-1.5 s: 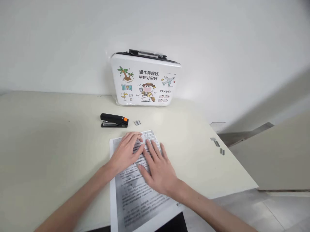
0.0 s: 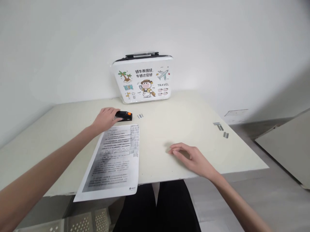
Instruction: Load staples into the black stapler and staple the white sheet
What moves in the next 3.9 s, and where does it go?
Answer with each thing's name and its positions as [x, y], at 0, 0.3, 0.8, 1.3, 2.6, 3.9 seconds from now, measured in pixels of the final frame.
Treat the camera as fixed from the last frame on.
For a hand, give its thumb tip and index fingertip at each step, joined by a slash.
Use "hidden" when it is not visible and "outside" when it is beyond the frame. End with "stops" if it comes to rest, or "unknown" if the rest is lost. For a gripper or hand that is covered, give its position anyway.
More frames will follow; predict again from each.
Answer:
black stapler with orange button: [122, 116] [120, 113] [165, 138] [173, 146] stops
silver staple strip: [139, 117] [139, 117] [139, 117] [139, 117] [138, 116] [151, 138]
left hand: [122, 118]/[121, 111] [120, 113]/[118, 111] [161, 139]/[159, 135] [167, 151]/[165, 140] [140, 117]/[137, 115] [153, 139]/[152, 141]
right hand: [174, 152]/[170, 151] [175, 151]/[170, 150] [184, 142]/[179, 137] [185, 140]/[178, 141] [177, 147]/[176, 136] [178, 148]/[177, 138]

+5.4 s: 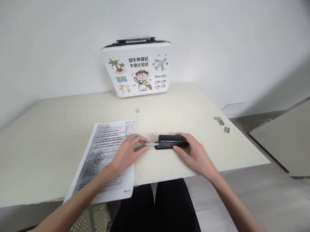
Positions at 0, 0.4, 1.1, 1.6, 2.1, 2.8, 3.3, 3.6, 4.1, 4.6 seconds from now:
black stapler with orange button: [171, 142] [172, 145] [173, 146] [172, 147] [172, 150] [170, 154] [161, 155] [160, 156] [160, 154] hidden
white printed sheet: [107, 159] [107, 159] [107, 159] [107, 156] [121, 164] [127, 163] [135, 158] [137, 157] [136, 157] [135, 157]
left hand: [151, 147]/[150, 144] [149, 148]/[149, 149] [161, 144]/[153, 146] [121, 196]/[126, 165] [126, 194]/[153, 177] [156, 169]/[156, 142] [167, 164]/[165, 138] [168, 163]/[164, 138] [167, 162]/[164, 138] [165, 162]/[162, 138]
right hand: [176, 146]/[176, 136] [176, 147]/[175, 141] [176, 149]/[174, 142] [175, 150]/[173, 144] [174, 154]/[172, 147] [164, 136]/[164, 136] [152, 142]/[151, 137] [152, 143]/[151, 137] [154, 143]/[152, 137] [155, 146]/[149, 136]

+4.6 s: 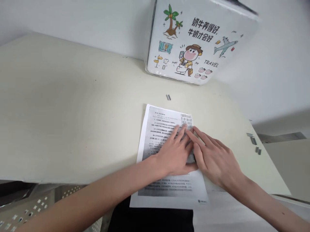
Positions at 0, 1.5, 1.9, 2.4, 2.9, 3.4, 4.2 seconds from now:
black stapler with orange button: hidden [236, 158] [240, 158] [259, 156] [260, 153] [202, 129] [170, 110]
white printed sheet: [169, 152] [175, 163] [171, 161] [222, 148] [235, 128] [230, 130] [230, 130]
left hand: [204, 167]/[200, 138] [198, 171]/[204, 141] [145, 177]/[160, 150] [205, 162]/[213, 138] [228, 140]/[220, 121] [171, 97]/[169, 102] [152, 88]/[154, 94]
right hand: [195, 146]/[186, 131] [236, 164]/[236, 155] [242, 163]/[238, 156] [260, 161]/[262, 157] [261, 159]/[262, 154] [204, 133]/[203, 128] [189, 103]/[178, 110]

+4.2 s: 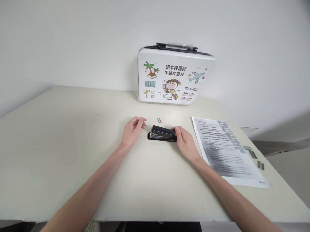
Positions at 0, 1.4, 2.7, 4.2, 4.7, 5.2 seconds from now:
black stapler with orange button: [162, 134] [165, 134] [167, 134] [180, 124] [156, 115] [150, 114]
left hand: [144, 119]/[146, 122] [135, 114]/[142, 119] [142, 119]/[149, 122] [146, 125]/[148, 124] [145, 124]/[147, 123] [146, 124]/[157, 127]
right hand: [177, 127]/[170, 133] [166, 138]/[169, 134] [177, 138]/[167, 140] [178, 127]/[186, 127] [156, 119]/[162, 117] [150, 145]/[151, 135]

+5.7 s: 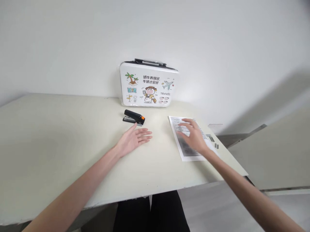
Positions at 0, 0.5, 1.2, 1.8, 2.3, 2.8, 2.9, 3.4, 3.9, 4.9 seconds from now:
black stapler with orange button: [134, 118] [134, 118] [134, 118] [134, 118] [134, 118] [134, 118] [134, 118] [135, 119] [139, 119] [168, 131]
white printed sheet: [190, 137] [190, 137] [190, 136] [168, 164] [127, 172] [113, 166] [115, 159] stops
left hand: [138, 124]/[147, 130] [138, 123]/[146, 129] [139, 124]/[146, 129] [154, 141]/[154, 140] [136, 153]/[139, 140] [120, 139]/[123, 130] [113, 131]/[115, 126] [109, 130]/[109, 127] [110, 131]/[107, 129] [124, 123]/[123, 122]
right hand: [178, 132]/[178, 126] [203, 129]/[204, 127] [201, 149]/[196, 135] [177, 198]/[170, 168] [119, 214]/[125, 175] [138, 151]/[133, 149] [146, 138]/[142, 136] [137, 123]/[139, 120] [141, 122]/[143, 121] [172, 133]/[171, 130]

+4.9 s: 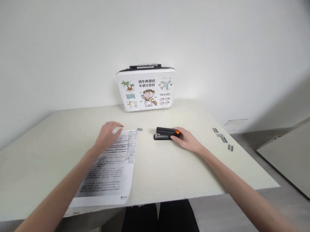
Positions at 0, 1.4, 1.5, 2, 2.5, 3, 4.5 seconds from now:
black stapler with orange button: [168, 133] [167, 134] [168, 133] [166, 139] [166, 140] [166, 139] [166, 144]
silver staple strip: [139, 130] hidden hidden [135, 141] [132, 143] [143, 139] [146, 153]
left hand: [122, 130]/[123, 129] [159, 138]/[157, 135] [159, 138]/[157, 137] [142, 145]/[139, 141] [135, 139]/[141, 140] [142, 137]/[146, 142] [146, 155]/[147, 153]
right hand: [172, 136]/[171, 133] [175, 130]/[172, 132] [172, 134]/[171, 132] [170, 142]/[169, 138] [170, 142]/[169, 137] [171, 141]/[169, 137] [171, 145]/[169, 141]

